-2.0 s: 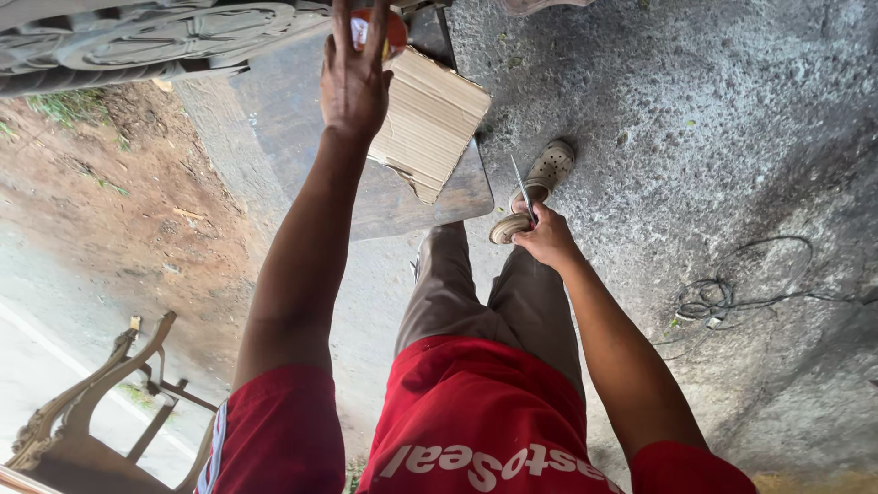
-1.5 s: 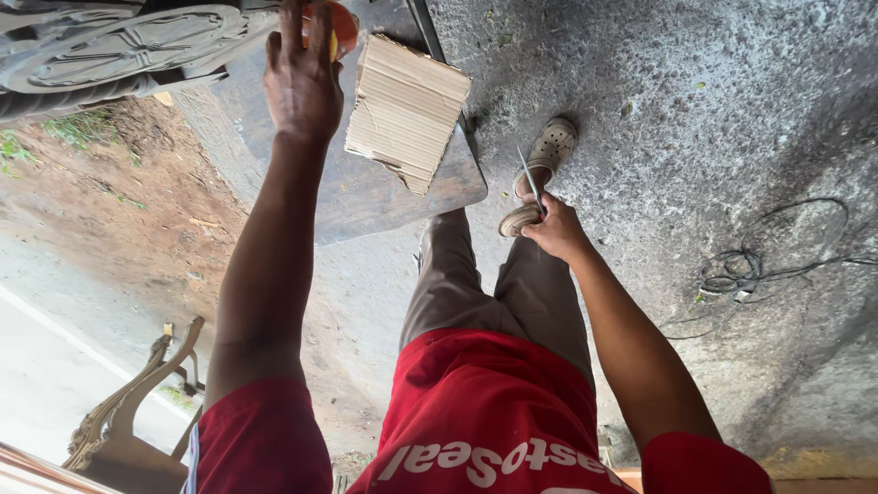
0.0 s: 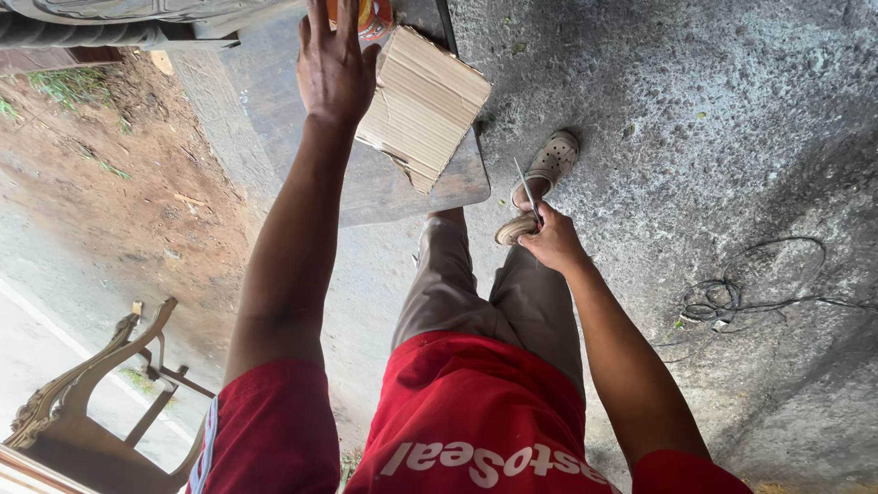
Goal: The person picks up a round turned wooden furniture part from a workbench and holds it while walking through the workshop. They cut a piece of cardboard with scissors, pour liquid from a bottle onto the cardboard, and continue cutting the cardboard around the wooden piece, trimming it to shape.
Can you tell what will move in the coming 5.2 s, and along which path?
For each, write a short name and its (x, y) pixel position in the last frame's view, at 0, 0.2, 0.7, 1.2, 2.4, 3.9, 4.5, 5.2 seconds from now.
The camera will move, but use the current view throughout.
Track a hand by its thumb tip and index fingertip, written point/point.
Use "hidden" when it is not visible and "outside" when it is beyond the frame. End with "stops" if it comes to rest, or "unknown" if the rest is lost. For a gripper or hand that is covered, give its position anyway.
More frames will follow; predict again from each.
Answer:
torn cardboard sheet: (427, 106) (427, 106) (463, 127) (530, 369) (262, 404) (187, 448) outside outside
round wooden disc: (514, 229) (512, 222) (554, 213) (697, 281) (337, 397) (274, 415) (241, 421) (200, 428)
red-handled scissors: (531, 200) (537, 198) (592, 189) (698, 317) (337, 388) (416, 429) (393, 368) (415, 431)
orange-labelled bottle: (368, 16) (344, 7) stops
left hand: (376, 43)/outside (389, 87)/(353, 32) (447, 156)/(436, 134) (488, 416)/(494, 410) (328, 411)/(322, 372) (298, 441)/(274, 399) outside (211, 452)/(194, 407)
right hand: (520, 236)/(528, 206) (517, 232)/(528, 205) (559, 226)/(567, 209) (685, 301)/(669, 264) (352, 412)/(343, 384) (433, 484)/(421, 403) (478, 473)/(440, 366) (457, 481)/(412, 421)

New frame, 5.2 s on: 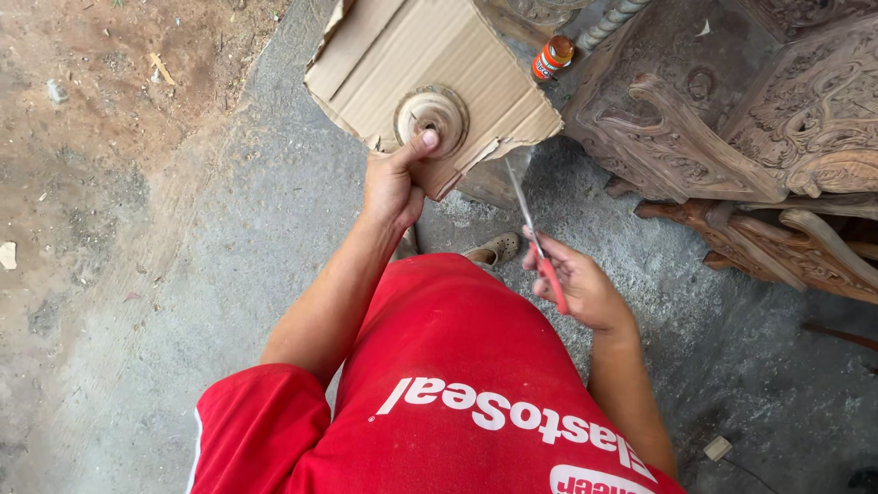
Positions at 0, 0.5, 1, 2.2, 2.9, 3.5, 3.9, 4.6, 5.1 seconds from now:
torn cardboard sheet: (428, 82) (446, 96) (443, 105) (447, 131) (450, 136) (338, 119) (377, 117) (411, 124) (348, 143)
round wooden disc: (431, 121) (447, 133) (437, 139) (442, 166) (450, 169) (369, 139) (397, 138) (426, 161) (363, 163)
red-handled scissors: (532, 233) (502, 206) (502, 205) (505, 215) (517, 217) (474, 216) (434, 267) (471, 220) (492, 211)
left hand: (433, 137)/(424, 111) (446, 150)/(440, 126) (434, 154)/(429, 130) (441, 177)/(438, 151) (446, 181)/(441, 153) (388, 148)/(375, 140) (409, 145)/(394, 147) (435, 176)/(431, 167) (366, 173)/(356, 155)
right hand: (535, 285)/(527, 231) (498, 244)/(495, 201) (508, 230)/(486, 204) (545, 239)/(479, 229) (560, 245)/(486, 239) (471, 272)/(449, 203) (456, 309)/(410, 240) (515, 248)/(438, 221) (540, 233)/(477, 234)

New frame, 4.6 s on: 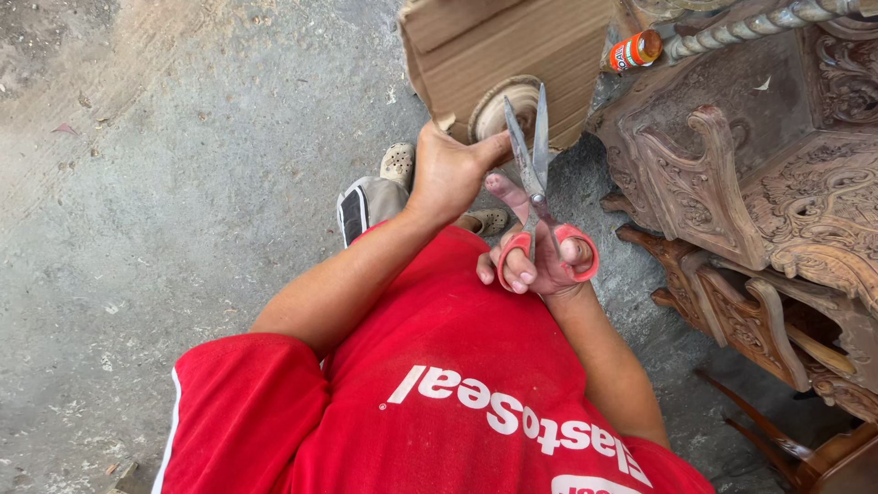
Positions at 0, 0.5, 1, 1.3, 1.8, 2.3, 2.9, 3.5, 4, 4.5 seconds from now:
torn cardboard sheet: (508, 62) (426, 53) (456, 60) (451, 35) (498, 72) (497, 73) (507, 91) (512, 103) (509, 80) (521, 110)
round wooden disc: (505, 113) (432, 85) (463, 92) (448, 74) (486, 113) (481, 117) (487, 138) (492, 146) (494, 127) (499, 157)
red-handled scissors: (535, 199) (549, 195) (568, 193) (534, 210) (531, 187) (524, 189) (528, 197) (530, 200) (544, 211) (545, 202)
left hand: (509, 134)/(507, 121) (434, 99)/(425, 72) (460, 108)/(453, 81) (448, 90)/(440, 62) (482, 129)/(477, 93) (478, 133)/(473, 96) (484, 151)/(483, 118) (492, 157)/(488, 124) (492, 148)/(491, 107) (494, 172)/(499, 134)
right hand: (574, 247)/(495, 186) (592, 238)/(521, 212) (596, 231)/(532, 208) (534, 253)/(510, 211) (531, 220)/(505, 194) (514, 227)/(506, 191) (522, 226)/(516, 223) (536, 232)/(507, 220) (554, 242)/(517, 224) (551, 238)/(523, 224)

